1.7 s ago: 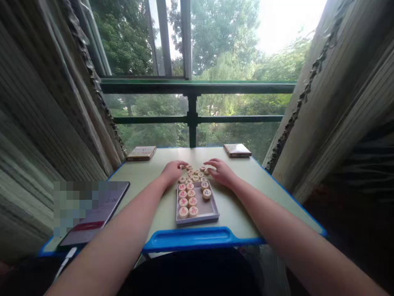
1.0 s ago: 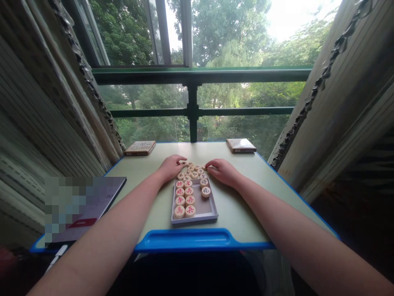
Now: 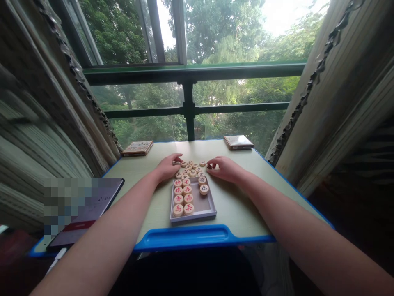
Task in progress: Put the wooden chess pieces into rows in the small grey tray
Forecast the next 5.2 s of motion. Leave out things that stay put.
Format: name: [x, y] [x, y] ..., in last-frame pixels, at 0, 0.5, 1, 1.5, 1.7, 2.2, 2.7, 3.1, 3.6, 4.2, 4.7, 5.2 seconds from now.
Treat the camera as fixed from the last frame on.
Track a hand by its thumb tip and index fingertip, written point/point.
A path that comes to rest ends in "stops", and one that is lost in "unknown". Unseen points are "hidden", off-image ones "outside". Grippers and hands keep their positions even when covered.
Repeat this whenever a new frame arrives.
round wooden chess piece with black character: [210, 167] [207, 168] [201, 166] [198, 167] [198, 165] [197, 168] [204, 179] [206, 200] [206, 202] [204, 200] stops
left hand: [180, 167]/[183, 154] [189, 171]/[187, 159] [198, 164]/[198, 162] [198, 167]/[198, 168] [198, 167]/[199, 163] [198, 169]/[201, 167] [189, 173]/[203, 171] [188, 182]/[198, 186] [190, 170]/[198, 171] stops
right hand: [208, 170]/[207, 167] [205, 172]/[203, 167] [198, 170]/[205, 164] [197, 171]/[197, 167] [198, 169]/[199, 165] [198, 172]/[199, 167] [204, 184]/[205, 178] [207, 205]/[206, 198] [205, 204]/[207, 197] [206, 203]/[204, 200] [208, 201]/[203, 201] [207, 198]/[203, 194]

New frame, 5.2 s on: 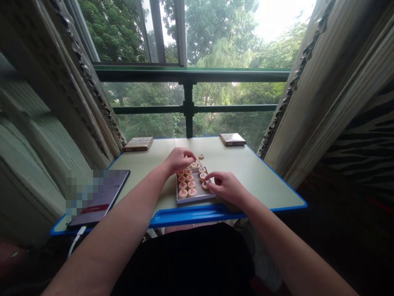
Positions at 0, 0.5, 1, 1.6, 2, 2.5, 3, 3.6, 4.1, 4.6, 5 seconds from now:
left hand: [192, 159]/[197, 161] [189, 159]/[194, 160] [180, 158]/[182, 154] [179, 158]/[183, 155] [187, 156]/[190, 156] [186, 154]/[187, 154] [185, 154]/[185, 156] [186, 155]/[186, 155] [186, 157]/[186, 156] [183, 156]/[185, 155] [181, 159]/[186, 155]
right hand: [208, 184]/[204, 182] [207, 186]/[205, 186] [208, 184]/[206, 185] [208, 174]/[209, 177] [201, 155]/[198, 154] [202, 158]/[200, 158] [205, 161]/[200, 161] [205, 158]/[201, 159] [205, 158]/[200, 159] [202, 159]/[195, 158] [205, 158]/[201, 155]

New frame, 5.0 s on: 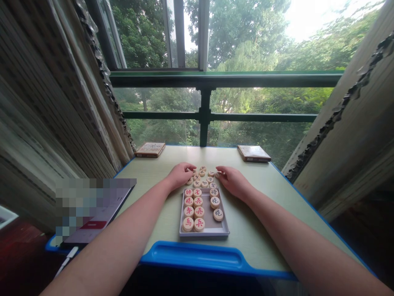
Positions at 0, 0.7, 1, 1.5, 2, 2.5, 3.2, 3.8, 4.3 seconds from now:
left hand: [191, 173]/[196, 169] [199, 176]/[198, 170] [197, 174]/[196, 166] [197, 176]/[196, 171] [190, 179]/[194, 177] [198, 177]/[199, 174] [203, 179]/[202, 174] [204, 173]/[205, 173] [199, 165]/[201, 167]
right hand: [219, 175]/[214, 171] [216, 178]/[208, 172] [219, 175]/[217, 171] [215, 181]/[211, 182] [216, 180]/[211, 178] [213, 180]/[208, 177] [213, 180]/[209, 174] [216, 178]/[213, 173] [218, 175]/[213, 172]

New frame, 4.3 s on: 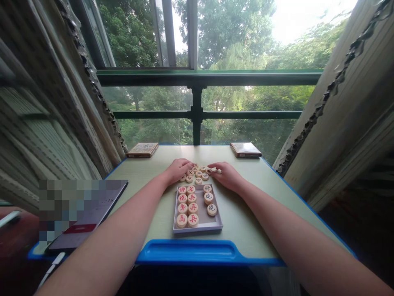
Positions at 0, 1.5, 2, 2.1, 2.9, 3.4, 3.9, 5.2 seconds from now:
round wooden chess piece with black character: hidden [188, 165] [202, 163] [204, 165] [220, 194] [212, 207] stops
left hand: [192, 163]/[195, 165] [192, 167]/[192, 164] [206, 163]/[202, 161] [208, 164]/[203, 163] [207, 183]/[204, 180] [208, 187]/[205, 183] [186, 164]/[188, 164] [188, 168]/[188, 165]
right hand: [211, 172]/[206, 168] [208, 173]/[205, 171] [205, 170]/[200, 161] [205, 169]/[201, 163] [220, 198]/[218, 190] [213, 215]/[208, 207] [212, 213]/[208, 205] [209, 170]/[206, 167]

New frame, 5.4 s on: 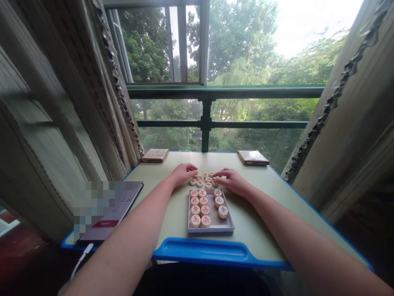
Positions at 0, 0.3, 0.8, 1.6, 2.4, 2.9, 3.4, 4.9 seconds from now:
left hand: [198, 172]/[198, 170] [199, 177]/[200, 172] [200, 178]/[201, 175] [203, 175]/[204, 171] [209, 178]/[209, 179] [211, 177]/[210, 177] [208, 173]/[209, 177] [198, 170]/[202, 170]

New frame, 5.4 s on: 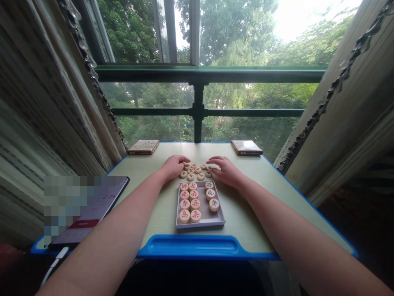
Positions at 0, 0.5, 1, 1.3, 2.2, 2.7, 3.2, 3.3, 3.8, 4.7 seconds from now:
round wooden chess piece with dark marking: hidden hidden hidden hidden hidden hidden [213, 169] [213, 168] [215, 168] [225, 212]
left hand: [184, 165]/[190, 162] [186, 166]/[191, 163] [184, 167]/[190, 162] [186, 164]/[191, 160] [202, 164]/[204, 168] [199, 162]/[202, 164] [197, 161]/[197, 164] [196, 161]/[197, 164] [194, 159]/[195, 163] [202, 193]/[207, 188]
right hand: [213, 167]/[205, 162] [209, 168]/[204, 167] [207, 167]/[202, 168] [213, 166]/[208, 165] [213, 173]/[207, 173] [213, 166]/[209, 166] [212, 168]/[210, 166] [212, 168]/[211, 166] [214, 168]/[213, 165] [225, 218]/[221, 206]

